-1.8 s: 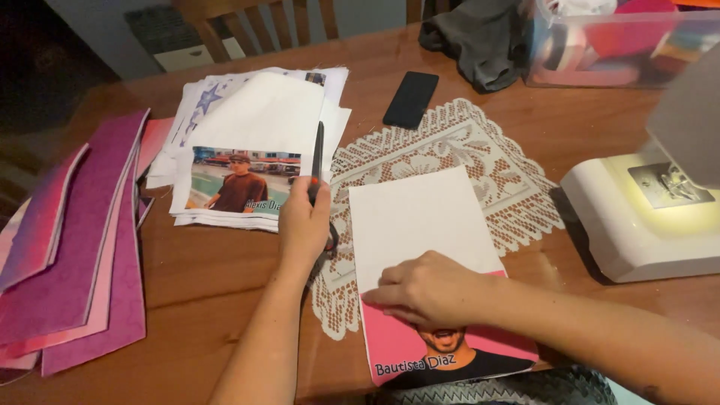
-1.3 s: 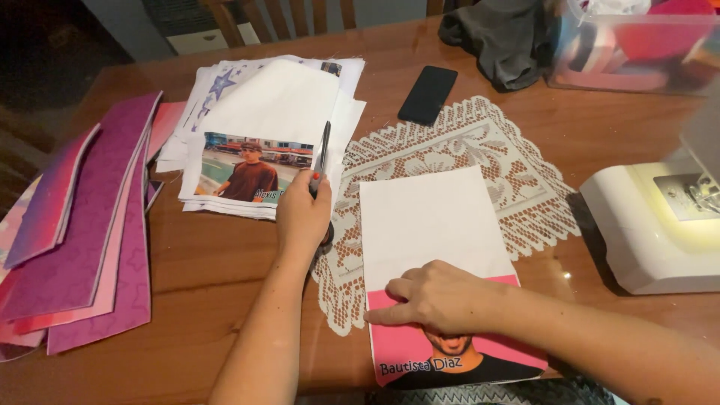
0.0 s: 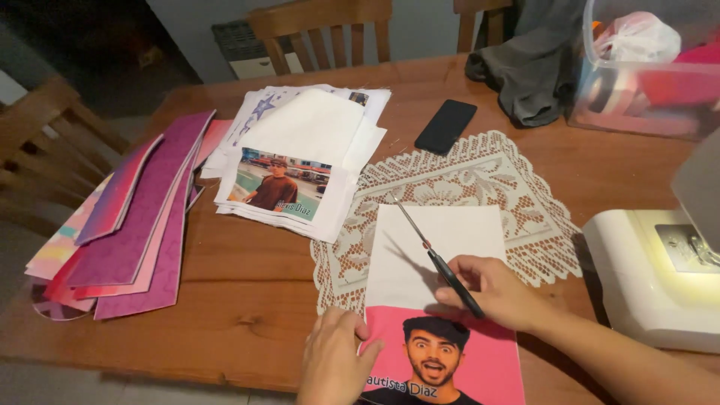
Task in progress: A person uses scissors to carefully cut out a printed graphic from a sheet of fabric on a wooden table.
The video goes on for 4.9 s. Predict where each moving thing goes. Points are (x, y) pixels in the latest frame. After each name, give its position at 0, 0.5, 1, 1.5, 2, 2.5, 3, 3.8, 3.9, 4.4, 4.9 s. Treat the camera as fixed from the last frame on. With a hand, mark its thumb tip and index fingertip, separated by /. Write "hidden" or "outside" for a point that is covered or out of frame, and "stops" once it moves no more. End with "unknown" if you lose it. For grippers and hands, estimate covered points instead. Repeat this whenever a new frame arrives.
black-handled scissors: (431, 251) (434, 274) (469, 238) (468, 247) (452, 284) (449, 284) (448, 285) (450, 288) (448, 287) (445, 284) (442, 289)
white fabric sheet with pink portrait print: (442, 306) (432, 313) (442, 300) (429, 301) (413, 308) (414, 311) (412, 313) (417, 314) (417, 314) (413, 306) (415, 307)
left hand: (378, 344)/(362, 338) (362, 308)/(355, 307) (417, 261)/(427, 268) (428, 270)/(426, 265) (408, 284)/(404, 278) (405, 292)/(397, 289) (399, 291)/(391, 287) (405, 291)/(399, 294) (408, 293)/(401, 295) (395, 284)/(400, 273) (401, 280)/(399, 281)
right hand: (437, 295)/(445, 290) (449, 312)/(440, 324) (452, 273)/(473, 257) (469, 297)/(502, 279) (467, 327)/(504, 296) (466, 320)/(502, 293) (464, 321)/(503, 295) (465, 323)/(506, 298) (462, 327)/(503, 297) (460, 314)/(502, 294) (457, 324)/(502, 295)

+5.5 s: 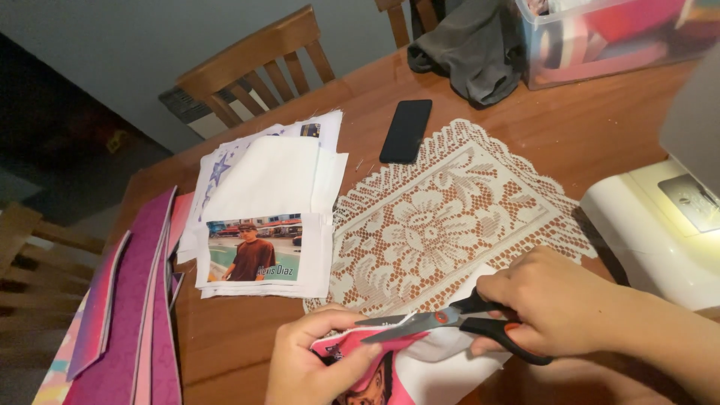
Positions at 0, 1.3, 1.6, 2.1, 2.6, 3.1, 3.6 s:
black-handled scissors: (447, 317) (448, 328) (446, 327) (445, 330) (441, 329) (441, 334) (440, 335)
white fabric sheet with pink portrait print: (414, 360) (421, 369) (421, 369) (424, 368) (423, 367) (426, 369) (430, 371)
left hand: (378, 343)/(373, 330) (404, 348)/(390, 357) (402, 346)/(391, 357) (403, 347)/(395, 356) (387, 343)/(384, 348) (401, 348)/(393, 351) (408, 345)/(393, 361)
right hand: (472, 354)/(509, 313) (476, 366)/(511, 319) (474, 348)/(511, 316) (471, 366)/(507, 320) (468, 369)/(504, 321) (470, 372)/(502, 322) (469, 364)/(501, 321)

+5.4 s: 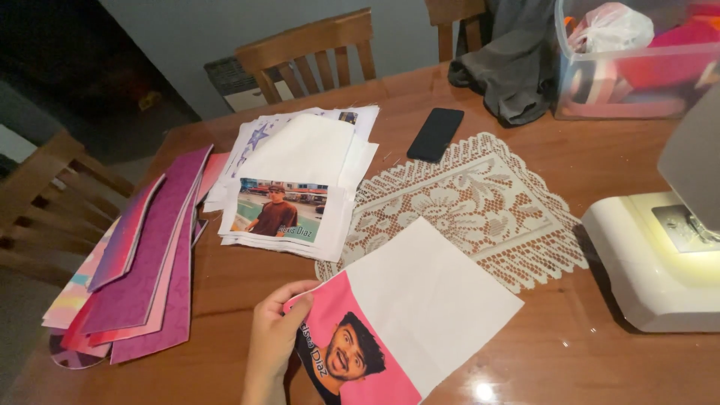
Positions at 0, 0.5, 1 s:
white fabric sheet with pink portrait print: (405, 309) (409, 312) (428, 294)
left hand: (309, 297)/(319, 287) (414, 375)/(425, 322) (482, 288)/(451, 252)

